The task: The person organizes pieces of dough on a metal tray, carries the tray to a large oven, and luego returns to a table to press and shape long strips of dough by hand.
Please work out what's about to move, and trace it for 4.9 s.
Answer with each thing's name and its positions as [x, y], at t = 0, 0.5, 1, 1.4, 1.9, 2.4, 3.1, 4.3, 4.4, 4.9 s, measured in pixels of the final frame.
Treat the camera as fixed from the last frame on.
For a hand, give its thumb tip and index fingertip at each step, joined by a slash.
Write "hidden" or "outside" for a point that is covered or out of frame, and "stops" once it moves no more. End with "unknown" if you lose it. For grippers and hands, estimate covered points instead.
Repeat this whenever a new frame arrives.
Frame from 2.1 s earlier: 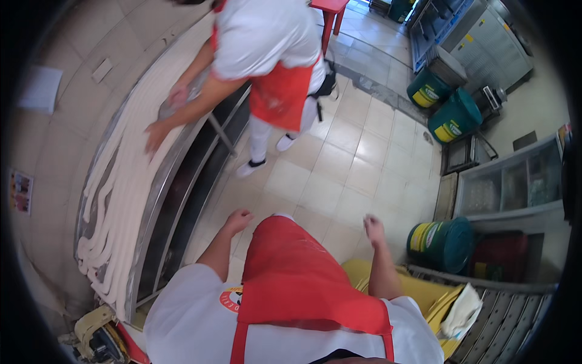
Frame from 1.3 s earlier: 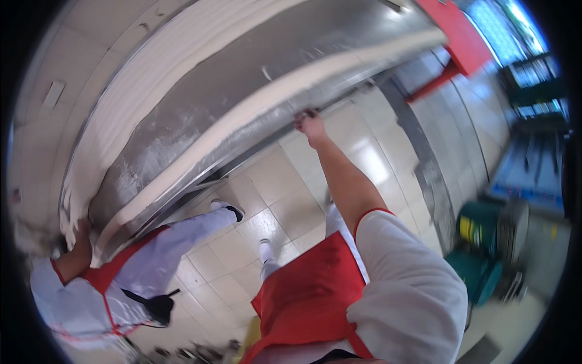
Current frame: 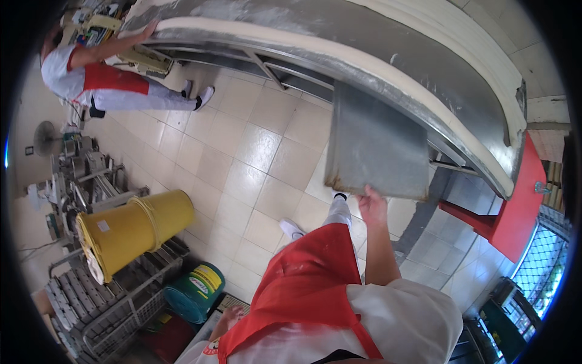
metal baking tray: [378, 144] [231, 204] [112, 194] [73, 189] [78, 133] [71, 110] [84, 56] [108, 27] stops
metal baking tray: hidden hidden [116, 199] [71, 204] [75, 143] [69, 116] [83, 60] [107, 29] stops
left hand: [244, 309]/[247, 309] [202, 239]/[214, 233] [103, 217]/[102, 215] [70, 201]/[70, 202] [69, 150]/[70, 150] [64, 125]/[65, 124] [75, 67]/[75, 66] [92, 43]/[95, 41] [94, 44]/[97, 41] [99, 47]/[103, 44]
right hand: [368, 188]/[371, 178] [253, 244]/[250, 235] [139, 201]/[144, 202] [108, 164]/[115, 163] [84, 124]/[89, 125] [71, 104]/[72, 102] [83, 55]/[85, 53] [97, 48]/[100, 47] [99, 51]/[101, 51] [102, 46]/[103, 49]

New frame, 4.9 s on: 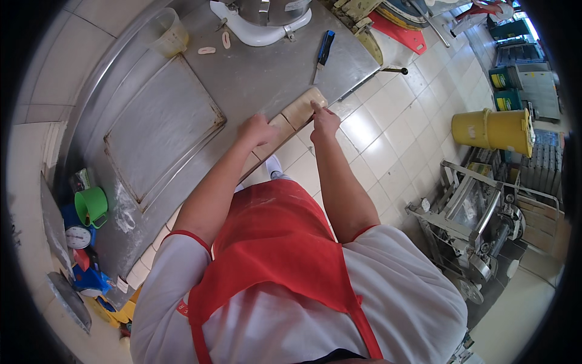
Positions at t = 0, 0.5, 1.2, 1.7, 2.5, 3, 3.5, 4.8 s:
rectangular filled dough piece: [305, 106] [289, 100] [128, 139] [120, 144] stops
rectangular filled dough piece: [275, 135] [255, 122] [147, 203] [133, 163] [138, 119] stops
rectangular filled dough piece: [249, 164] [249, 164] [249, 164] [249, 164] [249, 164] [235, 173] [184, 88] [172, 81]
rectangular filled dough piece: [201, 197] [201, 197] [201, 197] [201, 197] [201, 197] [201, 197] [201, 197] [150, 174]
left hand: [275, 131]/[264, 127] [252, 116]/[254, 109] [137, 218]/[139, 195] [120, 171]/[127, 152] [162, 185]/[163, 174] [241, 192]/[245, 184] [212, 194]/[204, 190] [157, 199]/[163, 189]
right hand: [311, 102]/[317, 108] [296, 89]/[300, 90] [126, 140]/[124, 119] [120, 133]/[124, 116] [162, 116]/[159, 110] [244, 172]/[235, 162] [178, 89]/[179, 70] [144, 170]/[146, 157]

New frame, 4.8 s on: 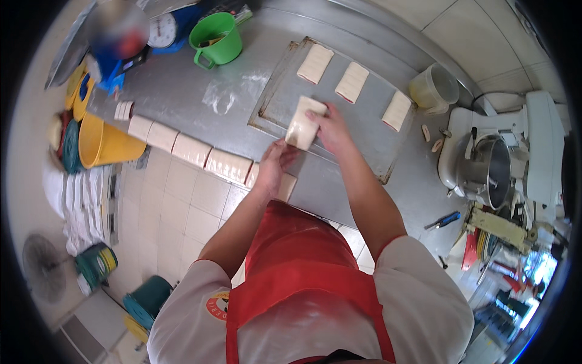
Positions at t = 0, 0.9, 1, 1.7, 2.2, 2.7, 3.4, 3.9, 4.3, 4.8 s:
metal baking tray: [338, 107] [338, 107] [338, 107] [338, 107] [338, 107] [338, 107] [338, 107] [333, 111] [356, 168] [383, 196]
rectangular filled dough piece: [315, 64] [315, 64] [315, 64] [315, 64] [315, 64] [315, 64] [315, 64] [309, 59] [341, 116] [365, 155]
rectangular filled dough piece: [352, 82] [352, 82] [352, 82] [352, 82] [352, 82] [352, 82] [352, 82] [339, 79] [372, 144] [397, 176]
rectangular filled dough piece: [397, 110] [397, 110] [397, 110] [397, 110] [397, 110] [397, 110] [397, 110] [384, 113] [409, 181] [430, 201]
rectangular filled dough piece: [306, 123] [296, 99] [296, 99] [296, 99] [296, 99] [296, 99] [296, 99] [282, 91] [311, 152] [343, 195]
rectangular filled dough piece: [271, 182] [271, 182] [264, 180] [332, 118] [334, 118] [334, 118] [334, 118] [313, 113] [345, 179] [376, 213]
rectangular filled dough piece: [228, 167] [228, 167] [228, 167] [228, 167] [221, 166] [299, 159] [376, 146] [359, 146] [386, 212] [413, 234]
left hand: [282, 142]/[290, 141] [247, 200]/[253, 196] [254, 199]/[257, 189] [313, 127]/[317, 128] [221, 182]/[220, 177] [282, 167]/[283, 158] [313, 126]/[308, 117] [250, 76]/[247, 76] [278, 133]/[277, 131] [319, 185]/[314, 177]
right hand: [307, 112]/[313, 104] [271, 176]/[274, 162] [266, 184]/[269, 167] [332, 113]/[342, 101] [230, 161]/[232, 147] [298, 158]/[303, 141] [394, 152]/[402, 147] [380, 155]/[377, 153] [402, 212]/[398, 208] [421, 229]/[421, 227]

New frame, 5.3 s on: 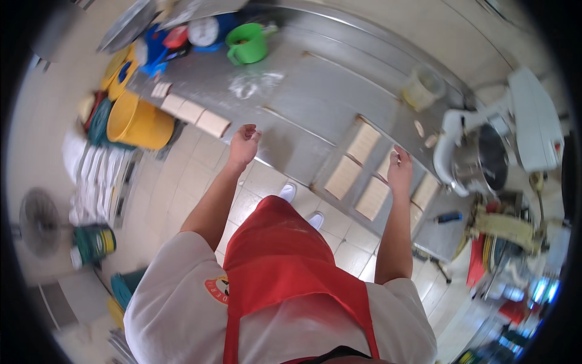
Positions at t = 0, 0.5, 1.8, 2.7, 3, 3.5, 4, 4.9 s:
rectangular filled dough piece: [213, 124] [212, 123] [312, 72] stops
rectangular filled dough piece: [190, 112] [190, 112] [265, 93] [347, 88] stops
rectangular filled dough piece: [173, 104] [173, 104] [173, 104] [173, 104] [180, 113] [191, 98] [359, 102] [381, 111]
left hand: [258, 131]/[253, 126] [189, 123]/[190, 123] [248, 81]/[262, 79] [198, 99]/[197, 97] [168, 111]/[168, 112] [188, 91]/[190, 88] [311, 73]/[315, 74] [292, 131]/[297, 134]
right hand: [392, 154]/[394, 148] [221, 124]/[226, 112] [319, 71]/[331, 69] [333, 94]/[344, 86] [227, 103]/[229, 92] [209, 106]/[217, 97] [356, 98]/[364, 94] [360, 213]/[360, 215]

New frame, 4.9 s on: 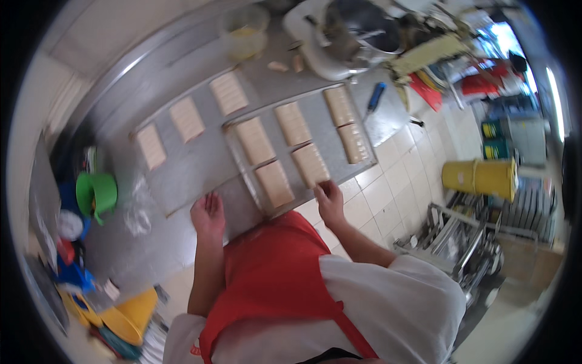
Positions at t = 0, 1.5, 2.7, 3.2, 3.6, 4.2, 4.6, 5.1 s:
metal baking tray: [300, 147] [411, 241] [502, 256] [525, 239] [531, 208] [536, 159] [533, 138] [528, 119]
metal baking tray: [195, 141] [195, 141] [378, 181] [485, 180] [506, 167] [507, 124] [504, 107] [495, 86]
rectangular filled dough piece: [256, 140] [386, 247] [520, 249] [535, 221] [538, 192] [540, 146] [536, 126] [530, 107]
rectangular filled dough piece: [293, 124] [448, 235] [516, 257] [534, 234] [539, 202] [541, 153] [537, 132] [531, 114]
rectangular filled dough piece: [339, 106] [483, 228] [511, 269] [531, 251] [538, 217] [540, 165] [538, 144] [533, 125]
rectangular filled dough piece: [275, 184] [371, 268] [497, 249] [518, 237] [526, 206] [535, 159] [531, 135] [526, 116]
rectangular filled dough piece: [311, 166] [422, 274] [496, 268] [519, 254] [528, 222] [536, 170] [533, 146] [528, 125]
rectangular filled dough piece: [354, 144] [459, 272] [494, 284] [518, 269] [529, 235] [537, 179] [535, 155] [531, 134]
rectangular filled dough piece: [151, 147] [151, 147] [362, 158] [501, 156] [519, 149] [516, 109] [511, 94] [498, 74]
rectangular filled dough piece: [187, 119] [187, 119] [390, 153] [496, 174] [515, 165] [513, 121] [509, 104] [497, 82]
rectangular filled dough piece: [228, 93] [228, 93] [408, 151] [492, 199] [510, 189] [512, 140] [510, 118] [498, 94]
left hand: [200, 199]/[205, 195] [234, 256]/[230, 248] [365, 248]/[369, 238] [474, 184]/[475, 187] [497, 162]/[499, 166] [504, 121]/[504, 124] [502, 105]/[502, 107] [492, 86]/[493, 88]
right hand: [314, 183]/[314, 182] [414, 305]/[419, 288] [481, 285]/[487, 276] [508, 271]/[510, 268] [521, 237]/[523, 232] [533, 180]/[534, 178] [532, 154]/[532, 151] [527, 132]/[527, 130]

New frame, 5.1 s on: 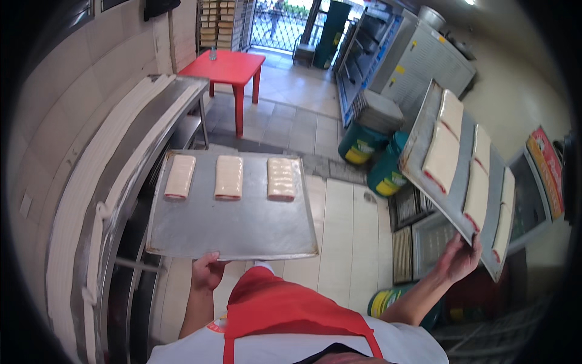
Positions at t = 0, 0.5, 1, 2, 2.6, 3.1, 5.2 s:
metal baking tray: [464, 173] [381, 82] [345, 45] [293, 21] [248, 13] [216, 12] [111, 35]
metal baking tray: [232, 206] [247, 89] [243, 66] [209, 74] [209, 74] [209, 74] hidden
rectangular filled dough piece: [450, 112] [366, 60] [329, 34] [279, 20] [235, 12] [207, 11] [103, 36]
rectangular filled dough piece: [481, 147] [387, 69] [345, 36] [290, 16] [243, 8] [210, 9] [106, 34]
rectangular filled dough piece: [508, 187] [409, 79] [362, 39] [302, 11] [252, 3] [216, 5] [112, 29]
rectangular filled dough piece: [441, 157] [368, 85] [335, 46] [286, 28] [244, 19] [216, 15] [106, 38]
rectangular filled dough piece: [476, 196] [393, 93] [353, 48] [299, 23] [252, 14] [218, 14] [110, 37]
rectangular filled dough piece: [502, 232] [415, 100] [370, 48] [310, 16] [261, 7] [224, 9] [117, 31]
rectangular filled dough piece: [180, 177] [218, 68] [224, 56] [197, 79] [197, 79] [197, 79] hidden
rectangular filled dough piece: [228, 177] [244, 74] [239, 57] [201, 71] [201, 71] [201, 71] hidden
rectangular filled dough piece: [281, 179] [275, 76] [257, 54] [206, 65] [206, 65] [206, 65] hidden
left hand: [209, 256]/[219, 249] [234, 115]/[238, 111] [248, 80]/[248, 78] [233, 70]/[232, 71] [258, 22]/[256, 21] [224, 17]/[221, 17] [112, 37]/[109, 39]
right hand: [476, 243]/[473, 225] [403, 115]/[398, 107] [364, 55]/[359, 53] [307, 25]/[304, 25] [261, 13]/[256, 14] [228, 18]/[223, 19] [146, 49]/[147, 50]

